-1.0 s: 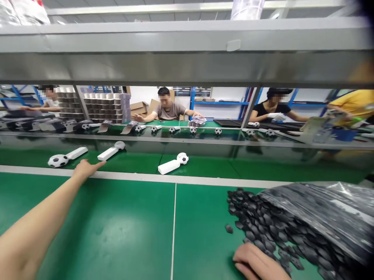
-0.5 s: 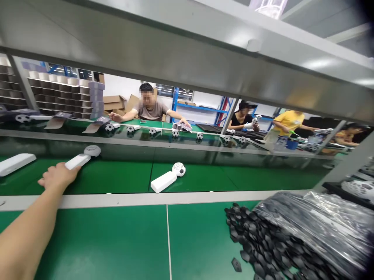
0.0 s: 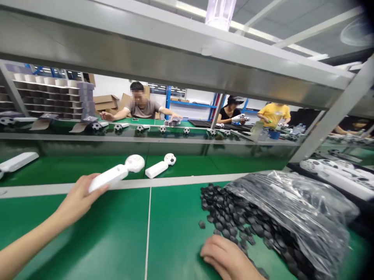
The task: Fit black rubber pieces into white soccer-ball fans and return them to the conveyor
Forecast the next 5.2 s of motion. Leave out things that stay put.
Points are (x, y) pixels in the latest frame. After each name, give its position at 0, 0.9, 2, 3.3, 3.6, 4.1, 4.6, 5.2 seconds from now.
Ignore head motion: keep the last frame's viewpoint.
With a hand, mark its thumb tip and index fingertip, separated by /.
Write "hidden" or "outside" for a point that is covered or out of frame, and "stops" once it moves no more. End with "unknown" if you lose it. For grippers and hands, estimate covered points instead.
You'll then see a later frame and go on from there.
white soccer-ball handheld fan: (117, 174) (183, 240) (174, 236) (177, 227) stops
left hand: (106, 183)/(103, 177) (207, 272)/(192, 214) (175, 240)/(187, 216) (203, 258)/(191, 220) (205, 268)/(191, 219) (204, 255)/(191, 222) (205, 254)/(191, 223) (204, 251)/(192, 222)
right hand: (208, 256)/(202, 260) (202, 255)/(205, 256) (214, 213)/(212, 209) (199, 249)/(198, 233) (200, 250)/(197, 251) (198, 251)/(191, 222) (197, 248)/(191, 223) (196, 248)/(191, 223)

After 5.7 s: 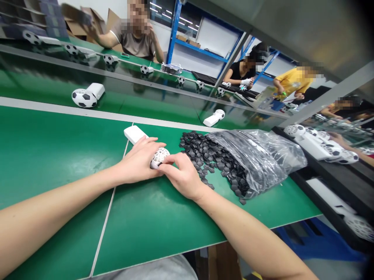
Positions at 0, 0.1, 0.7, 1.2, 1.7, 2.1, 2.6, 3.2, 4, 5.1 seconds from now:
white soccer-ball handheld fan: (150, 150) (149, 150) (150, 150) (149, 150) (151, 150) (153, 148) (161, 155) stops
black rubber pentagon piece: (160, 164) (160, 165) (162, 167) (159, 165) (159, 166) (151, 164) (149, 170) (148, 169) (151, 169) hidden
black rubber pentagon piece: hidden hidden hidden hidden hidden hidden hidden (175, 159) (163, 173) (161, 173)
left hand: (165, 171)/(165, 149) (165, 172)/(165, 149) (164, 172)/(165, 148) (166, 173)/(166, 149) (166, 175)/(167, 149) (163, 173)/(167, 150) (159, 179)/(167, 159) (156, 180)/(169, 160) (164, 180)/(172, 156) (164, 179)/(172, 157)
right hand: (163, 167)/(159, 166) (163, 167)/(159, 164) (164, 168)/(163, 168) (162, 166)/(167, 158) (176, 151)/(176, 145) (184, 152)/(183, 151) (187, 157)/(186, 153) (178, 159)/(174, 160) (161, 176)/(165, 152) (163, 169)/(163, 152)

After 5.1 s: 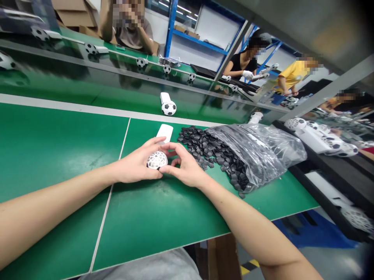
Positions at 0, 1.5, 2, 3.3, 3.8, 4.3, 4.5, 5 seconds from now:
white soccer-ball handheld fan: (160, 151) (161, 156) (161, 155) (114, 81) (152, 83) stops
left hand: (163, 175)/(171, 153) (155, 175)/(160, 157) (160, 172)/(161, 157) (117, 101)/(110, 94) (131, 120)/(122, 125) stops
right hand: (161, 165)/(162, 148) (167, 166)/(162, 166) (160, 169)/(160, 169) unknown

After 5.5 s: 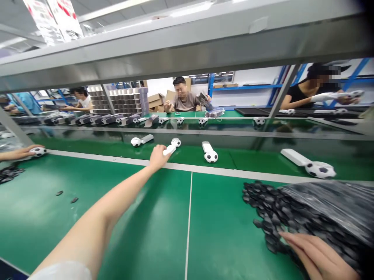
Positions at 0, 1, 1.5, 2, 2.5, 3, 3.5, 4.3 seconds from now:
white soccer-ball handheld fan: (141, 141) (149, 141) (157, 182) (191, 211) (220, 209) (220, 210) stops
black rubber pentagon piece: hidden hidden hidden hidden (261, 232) (246, 228) (231, 225) (229, 225)
left hand: (170, 155)/(167, 151) (150, 146)/(146, 141) (164, 206)/(164, 184) (207, 233)/(202, 201) (225, 224)/(223, 191) (226, 226)/(225, 194) (229, 226)/(228, 199) (232, 227)/(229, 203)

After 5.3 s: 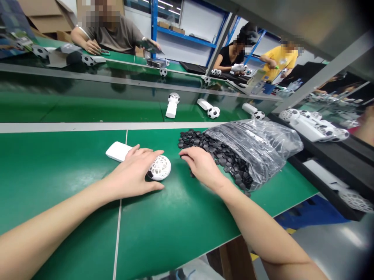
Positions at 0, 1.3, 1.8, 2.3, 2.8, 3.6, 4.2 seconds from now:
white soccer-ball handheld fan: (144, 162) (144, 159) (150, 159) (154, 158) stops
black rubber pentagon piece: hidden (157, 178) (149, 177) stops
black rubber pentagon piece: hidden hidden (177, 154) (171, 164) (161, 179) stops
left hand: (161, 184)/(163, 154) (162, 176)/(164, 158) (155, 181)/(164, 160) (152, 182)/(163, 157) (163, 183)/(165, 164) stops
right hand: (183, 157)/(178, 156) (180, 153)/(177, 150) (179, 155)/(174, 153) (173, 169)/(163, 171) (164, 177)/(161, 174) (164, 180)/(162, 179) (161, 177)/(162, 173)

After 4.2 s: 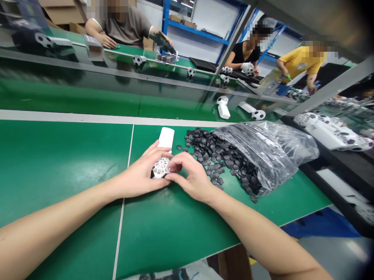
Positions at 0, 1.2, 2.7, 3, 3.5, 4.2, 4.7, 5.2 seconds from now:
white soccer-ball handheld fan: (163, 156) (162, 154) (169, 157) (171, 157) (170, 158) (170, 157) (172, 158) (111, 77)
black rubber pentagon piece: (165, 176) (162, 172) (156, 176) (154, 176) (154, 175) (154, 175) hidden hidden
black rubber pentagon piece: hidden hidden hidden hidden (177, 166) (169, 171) (167, 173) hidden
left hand: (168, 180)/(173, 161) (160, 173)/(171, 158) (160, 178)/(169, 159) (159, 177)/(169, 159) (158, 177)/(169, 159) (170, 174)/(169, 158) (166, 173)/(170, 162) (114, 90)/(110, 84)
right hand: (167, 174)/(168, 171) (163, 174)/(171, 166) (189, 153)/(183, 150) (178, 167)/(173, 168) (180, 165)/(176, 166) (171, 168)/(169, 170) (166, 170)/(172, 170) (208, 110)/(208, 106)

